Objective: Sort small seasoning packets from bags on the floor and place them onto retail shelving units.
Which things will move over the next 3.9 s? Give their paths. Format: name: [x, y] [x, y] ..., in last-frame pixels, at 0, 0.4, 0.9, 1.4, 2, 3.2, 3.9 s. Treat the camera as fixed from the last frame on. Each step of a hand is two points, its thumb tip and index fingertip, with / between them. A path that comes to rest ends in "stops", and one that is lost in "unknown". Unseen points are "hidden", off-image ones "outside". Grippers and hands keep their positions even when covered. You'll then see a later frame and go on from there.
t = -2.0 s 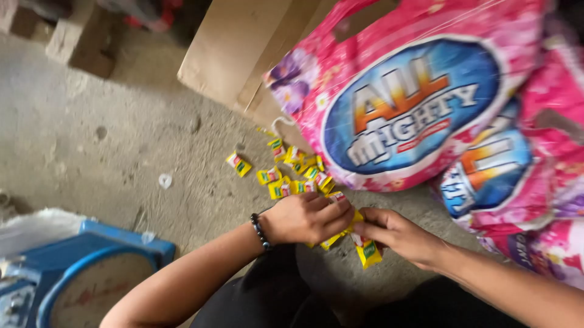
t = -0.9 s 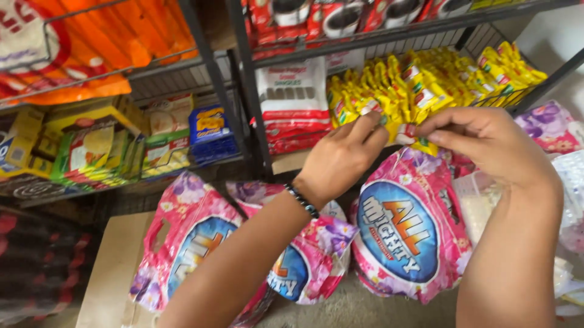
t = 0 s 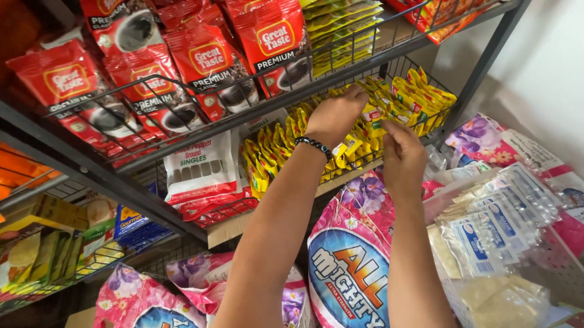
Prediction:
yellow seasoning packet strip: [372, 118] [368, 126] [346, 147] hidden hidden hidden hidden
left hand: [349, 111]/[358, 101] [348, 115]/[351, 115] [335, 138]/[336, 129] outside outside outside outside
right hand: [386, 136]/[384, 122] [381, 143]/[377, 128] [368, 152]/[371, 145] outside outside outside outside

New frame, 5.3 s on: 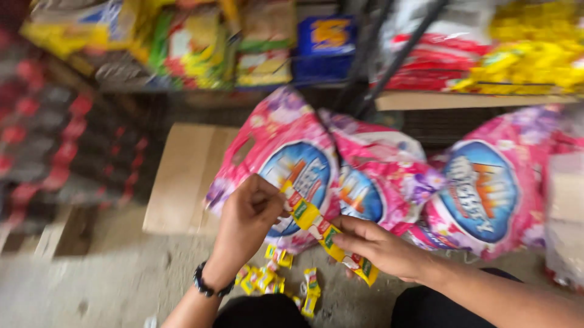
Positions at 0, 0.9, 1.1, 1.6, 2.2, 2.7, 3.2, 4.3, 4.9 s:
long yellow seasoning packet strip: [327, 232] [532, 174] outside outside outside outside outside outside outside
left hand: [283, 201]/[278, 198] [509, 145]/[500, 122] outside/[583, 89] outside outside outside outside outside outside
right hand: [338, 235]/[322, 231] [531, 224]/[540, 179] outside outside outside outside outside outside outside

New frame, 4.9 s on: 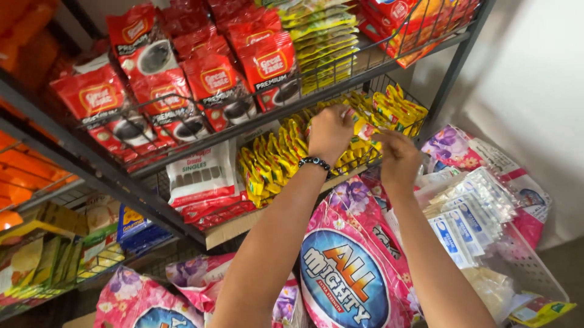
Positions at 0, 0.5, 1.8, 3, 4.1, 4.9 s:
left hand: [349, 113]/[348, 105] [352, 121]/[347, 107] outside outside outside outside
right hand: [386, 140]/[377, 134] [375, 135]/[373, 126] outside outside outside outside

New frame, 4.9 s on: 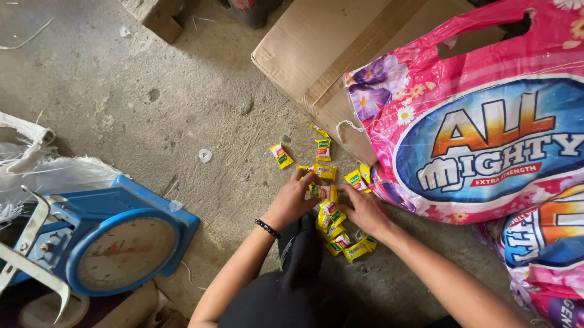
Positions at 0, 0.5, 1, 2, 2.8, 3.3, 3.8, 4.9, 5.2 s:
yellow seasoning packet strip: [324, 193] [331, 199] [400, 234] outside hidden hidden hidden hidden hidden
left hand: [322, 201]/[321, 183] [329, 207]/[332, 186] [377, 213]/[399, 191] outside outside unknown
right hand: [338, 205]/[338, 185] [336, 221]/[334, 201] [393, 254]/[380, 227] outside outside outside outside outside outside

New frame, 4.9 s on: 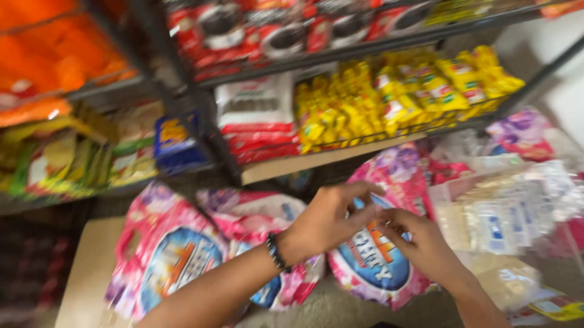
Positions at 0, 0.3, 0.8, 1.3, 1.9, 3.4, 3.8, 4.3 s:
yellow seasoning packet strip: outside outside outside outside outside outside outside [124, 294]
left hand: [376, 209]/[381, 195] outside/[226, 309] outside outside outside outside outside [192, 265]/[194, 247]
right hand: [381, 227]/[379, 211] [281, 310]/[270, 292] outside outside outside outside outside [195, 258]/[186, 238]

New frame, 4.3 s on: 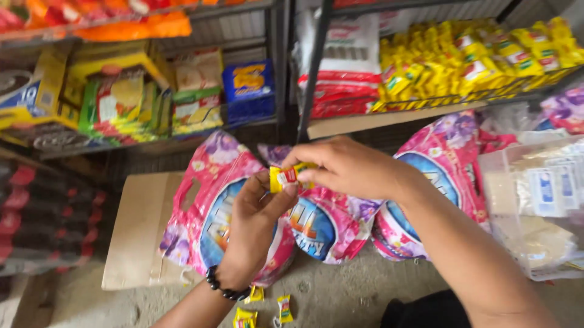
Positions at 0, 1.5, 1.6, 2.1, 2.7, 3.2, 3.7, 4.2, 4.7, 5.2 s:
yellow seasoning packet strip: [290, 177] [530, 47] [530, 51] [529, 52] hidden hidden hidden hidden hidden hidden
yellow seasoning packet strip: [245, 318] [245, 318] [245, 318] [245, 318] [245, 318] [245, 318] [245, 318] outside outside [273, 299]
left hand: [289, 189]/[286, 177] [506, 60]/[507, 46] [502, 64]/[507, 54] [502, 68]/[499, 62] [354, 182]/[349, 171] outside outside outside outside [278, 307]/[284, 287]
right hand: [299, 179]/[287, 164] [516, 71]/[528, 56] [515, 73]/[528, 58] [523, 82]/[530, 61] [421, 109]/[422, 102] outside/[249, 327] outside [267, 325]/[264, 324] outside/[253, 321] [292, 277]/[279, 271]

